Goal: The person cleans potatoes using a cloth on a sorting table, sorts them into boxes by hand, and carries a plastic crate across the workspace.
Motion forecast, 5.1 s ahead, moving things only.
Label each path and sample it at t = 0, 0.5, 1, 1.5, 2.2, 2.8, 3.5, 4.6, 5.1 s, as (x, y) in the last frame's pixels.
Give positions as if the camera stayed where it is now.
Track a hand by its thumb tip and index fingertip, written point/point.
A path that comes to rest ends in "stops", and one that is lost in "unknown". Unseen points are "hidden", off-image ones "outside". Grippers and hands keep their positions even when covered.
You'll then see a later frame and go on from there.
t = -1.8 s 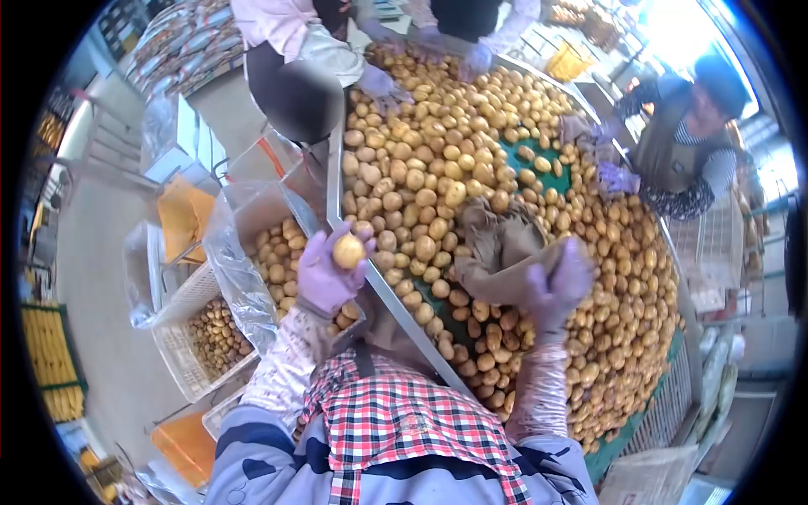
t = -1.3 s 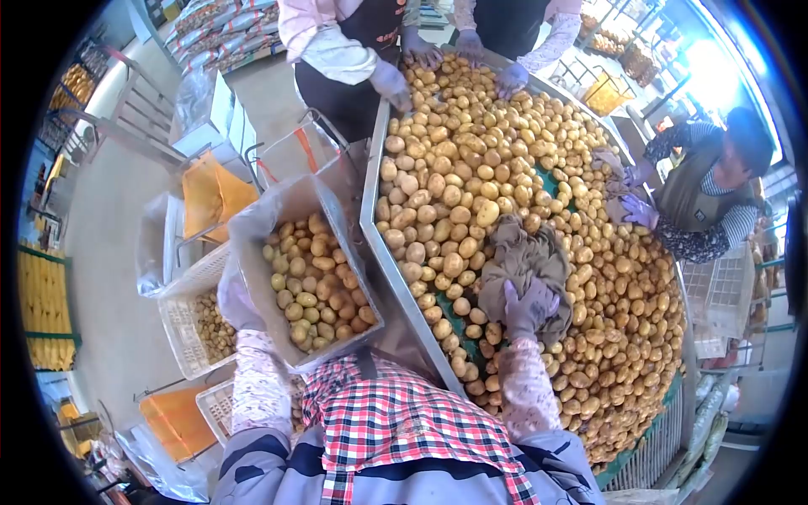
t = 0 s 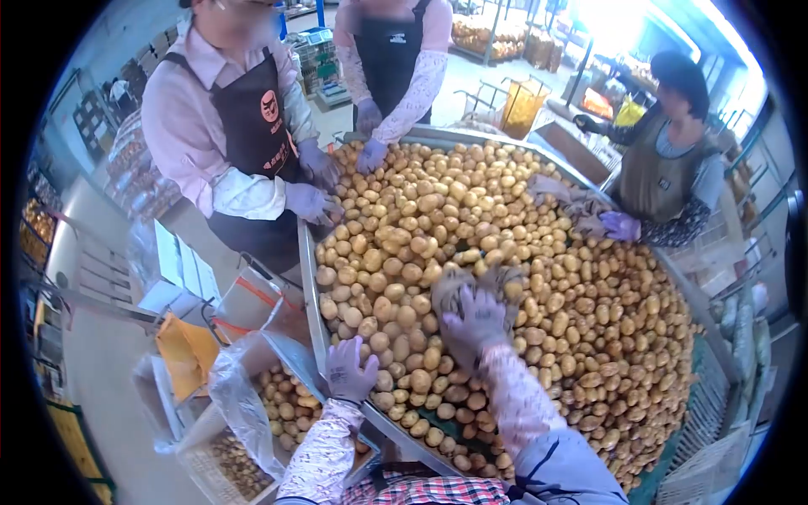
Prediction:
gray-brown cloth: (470, 303) (472, 297) (454, 327) (456, 327) (459, 328) (459, 328) (459, 328) (460, 342) (472, 360)
handful of three round potatoes: hidden hidden hidden hidden hidden hidden hidden (380, 356) (322, 395)
left hand: (374, 359)/(360, 340) (365, 352)/(359, 343) (365, 350)/(360, 341) (365, 351)/(359, 339) (364, 350)/(360, 337) (364, 349)/(360, 339) (366, 350)/(364, 336) (350, 340)/(381, 319) (292, 379)/(320, 356)
right hand: (449, 317)/(465, 290) (460, 266)/(472, 234) (431, 287)/(437, 264) (352, 251)/(349, 243) (417, 197)/(415, 192) (471, 231)/(472, 228) (430, 207)/(433, 196) (430, 307)/(438, 279) (499, 362)/(496, 327)

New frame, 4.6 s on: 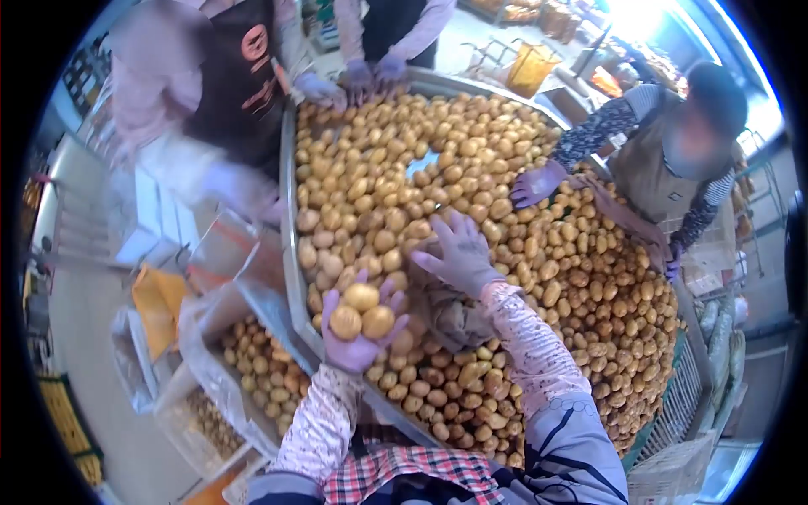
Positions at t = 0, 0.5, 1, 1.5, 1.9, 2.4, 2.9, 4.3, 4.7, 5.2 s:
gray-brown cloth: (449, 303) (465, 327) (449, 359) (449, 340) (458, 331) (449, 322) (449, 322) (485, 247) (541, 322) (505, 271)
handful of three round potatoes: (361, 313) (296, 355) (316, 385) (272, 390) hidden hidden hidden hidden hidden hidden
clear plastic box liner: (212, 353) (212, 353) (212, 353) (212, 353) (210, 376) (238, 391) (303, 458) hidden hidden hidden
left hand: (329, 293)/(365, 271) (264, 337)/(296, 311) (287, 368)/(313, 339) (244, 390)/(268, 372) (220, 386)/(202, 371) (183, 354)/(190, 351) (257, 448)/(265, 437) (394, 262)/(388, 250) (384, 359)/(394, 327) (410, 297)/(416, 258)
right hand: (420, 261)/(432, 231) (495, 332)/(494, 292) (352, 390)/(344, 360) (459, 330)/(476, 298) (460, 356)/(478, 318) (458, 350)/(473, 311) (462, 340)/(479, 316) (484, 255)/(506, 225) (579, 342)/(595, 326) (513, 265)/(551, 247)

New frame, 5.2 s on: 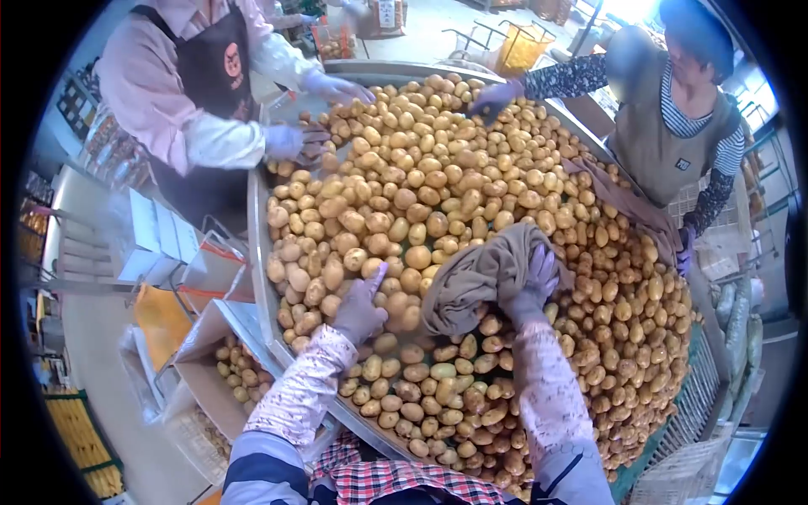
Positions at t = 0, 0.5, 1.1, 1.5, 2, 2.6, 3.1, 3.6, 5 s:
gray-brown cloth: (486, 275) (499, 353) (501, 291) (479, 334) (450, 329) (450, 329) (450, 329) (479, 353) (470, 338)
handful of oval potatoes: hidden hidden hidden (397, 307) (351, 334) (333, 400) (336, 411) (398, 374) (419, 395)
left hand: (377, 310)/(382, 267) (380, 356)/(389, 335) (452, 307)/(442, 289) (401, 317)/(402, 285) (326, 313)/(360, 313) (307, 375)/(343, 376) (323, 391)/(336, 369) (399, 372)/(401, 336) (432, 411)/(435, 376)
right hand: (497, 267)/(540, 244) (546, 395)/(549, 376) (507, 294)/(538, 267) (490, 349)/(506, 334) (425, 240)/(428, 226) (440, 363)/(421, 318) (387, 390)/(382, 367) (508, 382)/(512, 378) (437, 369)/(443, 348)

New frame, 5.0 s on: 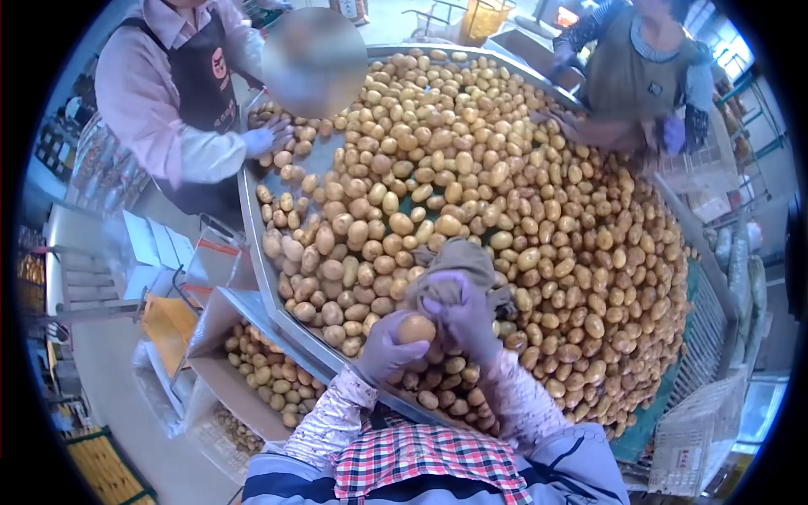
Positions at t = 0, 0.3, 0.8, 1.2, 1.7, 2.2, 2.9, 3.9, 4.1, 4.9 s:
gray-brown cloth: (457, 275) (461, 287) (464, 229) (454, 259) (498, 259) (498, 259) (498, 259) (465, 272) (463, 288) (437, 257)
handful of oval potatoes: (414, 332) (392, 312) (381, 321) (382, 326) (384, 331) (356, 327) (343, 283) (350, 346) (302, 384) (334, 386)
left hand: (428, 345)/(428, 312) (407, 326)/(404, 290) (385, 311)/(389, 290) (434, 336)/(432, 307) (377, 310)/(396, 302) (350, 307)/(362, 297) (325, 265)/(348, 253) (311, 314)/(360, 322) (264, 355)/(312, 365) (322, 354)/(338, 342)
right hand: (427, 303)/(430, 283) (484, 272)/(495, 250) (453, 243)/(468, 210) (417, 318)/(429, 285) (403, 237)/(401, 230) (394, 233)/(407, 202) (379, 241)/(391, 216) (478, 296)/(485, 279) (494, 308)/(507, 298) (400, 267)/(395, 241)

